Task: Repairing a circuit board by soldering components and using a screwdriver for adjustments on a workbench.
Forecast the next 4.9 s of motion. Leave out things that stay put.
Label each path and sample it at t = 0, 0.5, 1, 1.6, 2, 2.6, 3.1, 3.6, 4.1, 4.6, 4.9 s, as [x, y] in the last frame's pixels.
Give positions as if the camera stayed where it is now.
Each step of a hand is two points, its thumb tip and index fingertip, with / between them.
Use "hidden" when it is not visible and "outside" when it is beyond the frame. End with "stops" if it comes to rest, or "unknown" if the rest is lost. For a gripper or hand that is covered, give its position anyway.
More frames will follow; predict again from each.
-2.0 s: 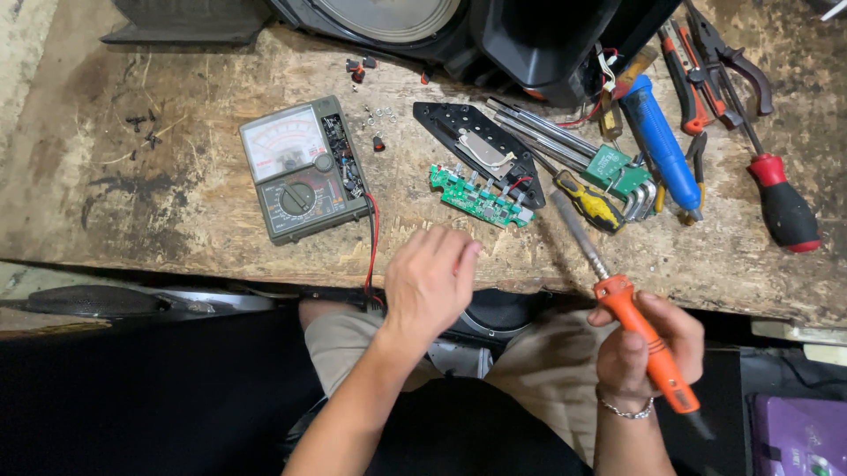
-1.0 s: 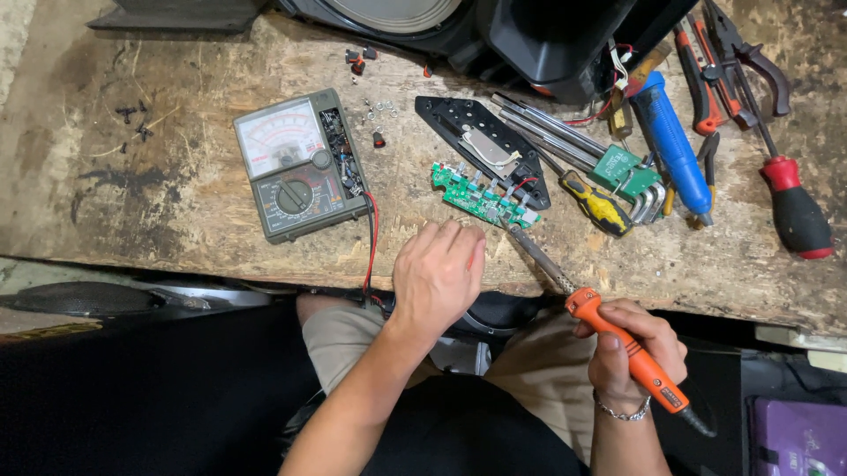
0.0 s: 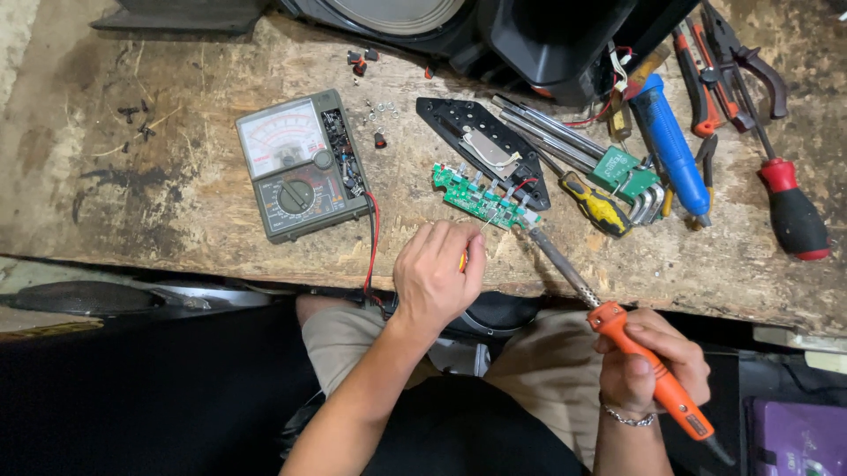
orange soldering iron: [619, 333] hidden hidden outside hidden hidden hidden hidden hidden hidden hidden
yellow and orange solder spool: [463, 262] [448, 250] [448, 271] [449, 265] [458, 261] [406, 166] [400, 175] stops
red multimeter probe: hidden hidden hidden hidden hidden hidden [420, 334] [535, 354] [497, 372] [486, 391] [514, 377]
black multimeter probe: hidden hidden hidden hidden hidden hidden hidden [537, 336] [516, 367] [507, 395] [502, 413]
left hand: [475, 235]/[476, 237] [470, 233]/[460, 213] [471, 235]/[466, 233] [474, 232]/[469, 228] [472, 238]/[470, 234] [441, 179]/[373, 133] [420, 347]/[429, 344] [362, 390]/[408, 319] [485, 390]/[494, 384] [482, 449]/[475, 440] [488, 424]/[475, 421]

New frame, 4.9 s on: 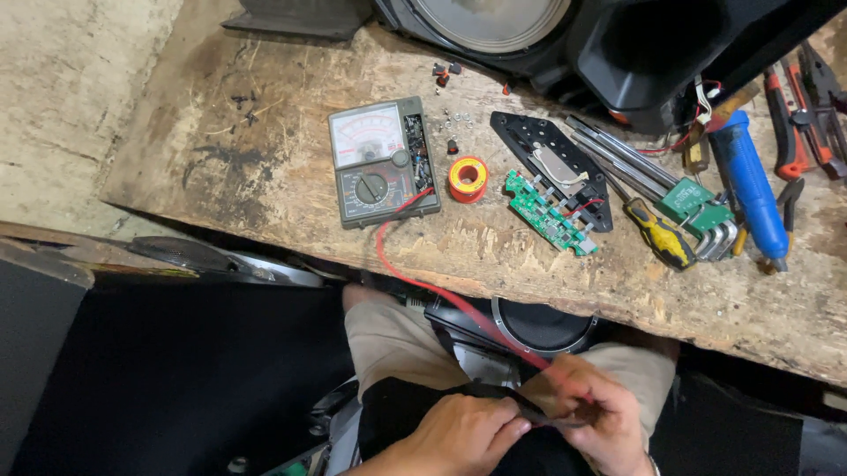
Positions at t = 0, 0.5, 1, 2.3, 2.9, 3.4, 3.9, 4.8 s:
red multimeter probe: [556, 383] [301, 410] hidden [184, 400] [528, 244] [529, 234] stops
black multimeter probe: [540, 416] [706, 410] hidden [737, 362] [602, 265] [603, 253] stops
left hand: [524, 426]/[509, 422] [283, 441]/[328, 393] [548, 475]/[550, 466] outside/[136, 455] [550, 233]/[563, 194] stops
right hand: [550, 412]/[568, 416] [716, 391]/[684, 357] [474, 417]/[466, 407] [728, 325]/[714, 296] [572, 247]/[576, 242] [574, 234]/[578, 231] stops

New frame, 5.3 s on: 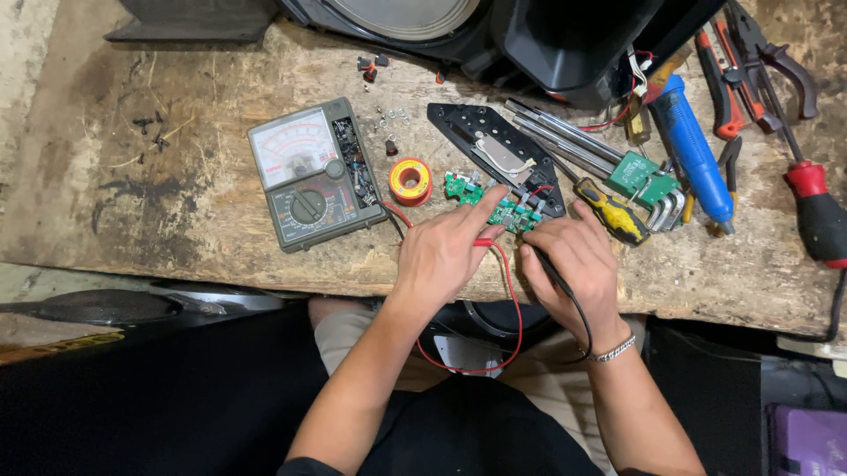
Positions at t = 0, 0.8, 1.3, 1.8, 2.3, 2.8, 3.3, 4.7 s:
black multimeter probe: [548, 267] [545, 266] [553, 254] [568, 237] stops
right hand: [519, 243]/[523, 239] [517, 243]/[521, 236] [520, 235]/[529, 232] [531, 222]/[536, 224] [529, 225]/[534, 222] [533, 222]/[536, 219] [540, 219]/[540, 218] [529, 223]/[531, 221]

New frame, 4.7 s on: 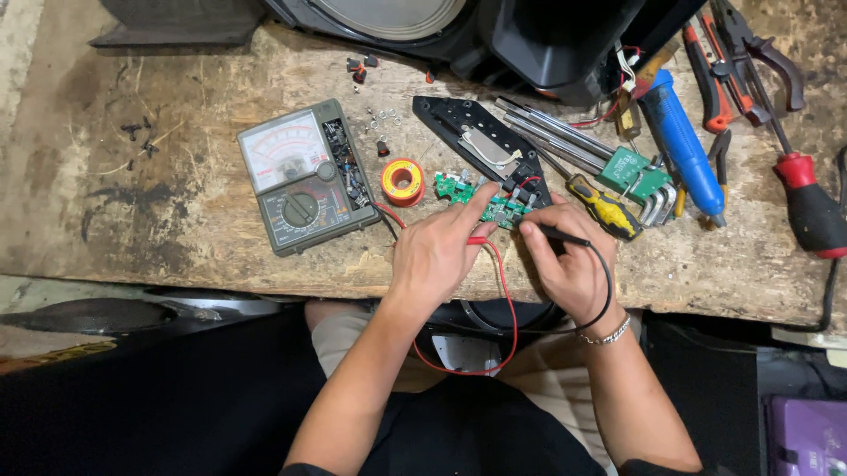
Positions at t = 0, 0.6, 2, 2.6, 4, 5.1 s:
black multimeter probe: [560, 235] [562, 235] [561, 237] [564, 235] [546, 244] [526, 269]
right hand: [522, 221]/[523, 219] [527, 219]/[529, 217] [523, 222]/[528, 220] [527, 220]/[531, 219] [517, 229]/[518, 227] [503, 245]/[508, 240]

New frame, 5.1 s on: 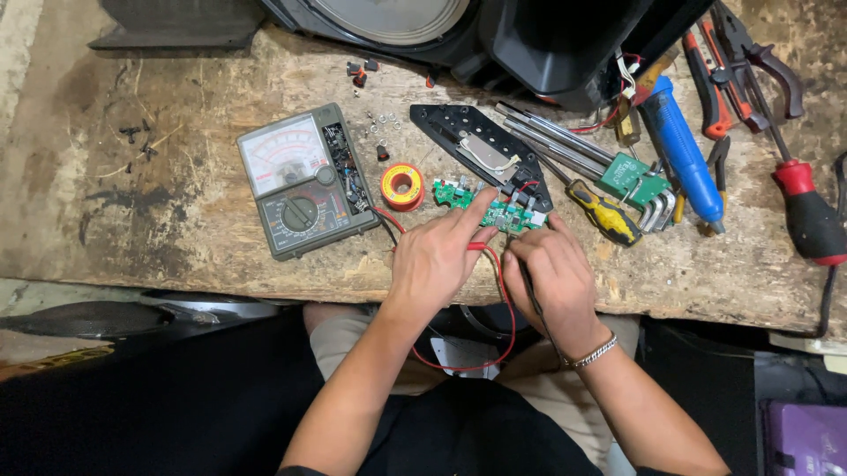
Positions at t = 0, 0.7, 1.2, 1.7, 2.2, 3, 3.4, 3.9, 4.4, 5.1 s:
red multimeter probe: [474, 246] [474, 247] [474, 252] [484, 317] [484, 271] [494, 269] [493, 269] [490, 270] [488, 270] [481, 264]
black multimeter probe: [525, 275] [541, 272] [558, 270] [553, 289] [590, 265] [550, 266] [551, 267] [549, 270] stops
left hand: [496, 230]/[496, 189] [494, 231]/[493, 192] [494, 234]/[495, 193] [421, 380]/[483, 285] [508, 260]/[507, 243] [514, 263]/[511, 246] [514, 263]/[511, 246] [512, 263]/[506, 248] [508, 263]/[505, 249] [502, 254]/[496, 242]
right hand: [503, 251]/[507, 246] [516, 246]/[520, 244] [525, 246]/[529, 240] [527, 276]/[516, 247] [574, 253]/[579, 234] [530, 245]/[532, 235] [531, 244]/[531, 237] [530, 246]/[530, 239] [530, 247]/[528, 238] [522, 247]/[521, 240]

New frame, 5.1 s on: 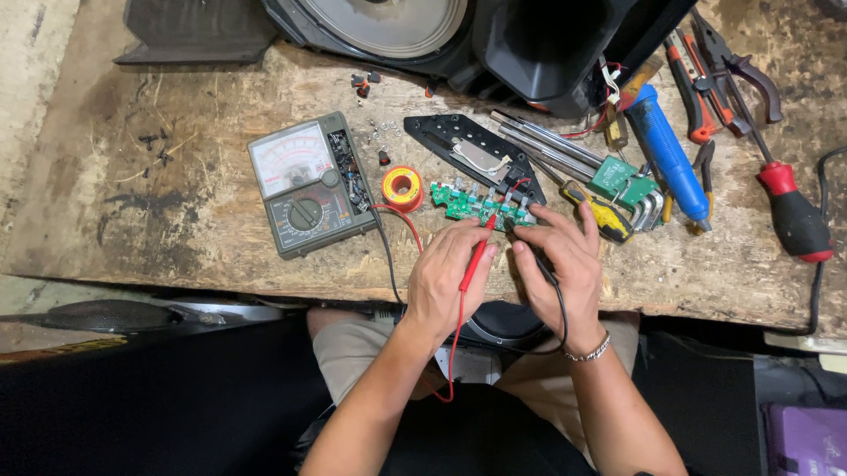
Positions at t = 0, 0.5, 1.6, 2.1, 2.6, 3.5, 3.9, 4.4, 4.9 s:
red multimeter probe: [476, 257] [472, 259] [458, 265] stops
black multimeter probe: [536, 259] [536, 258] [520, 259] stops
left hand: [495, 247]/[490, 236] [491, 248]/[488, 237] [470, 246]/[470, 248] [474, 245]/[471, 240] stops
right hand: [515, 241]/[514, 235] [516, 241]/[515, 233] [500, 253]/[497, 235] stops

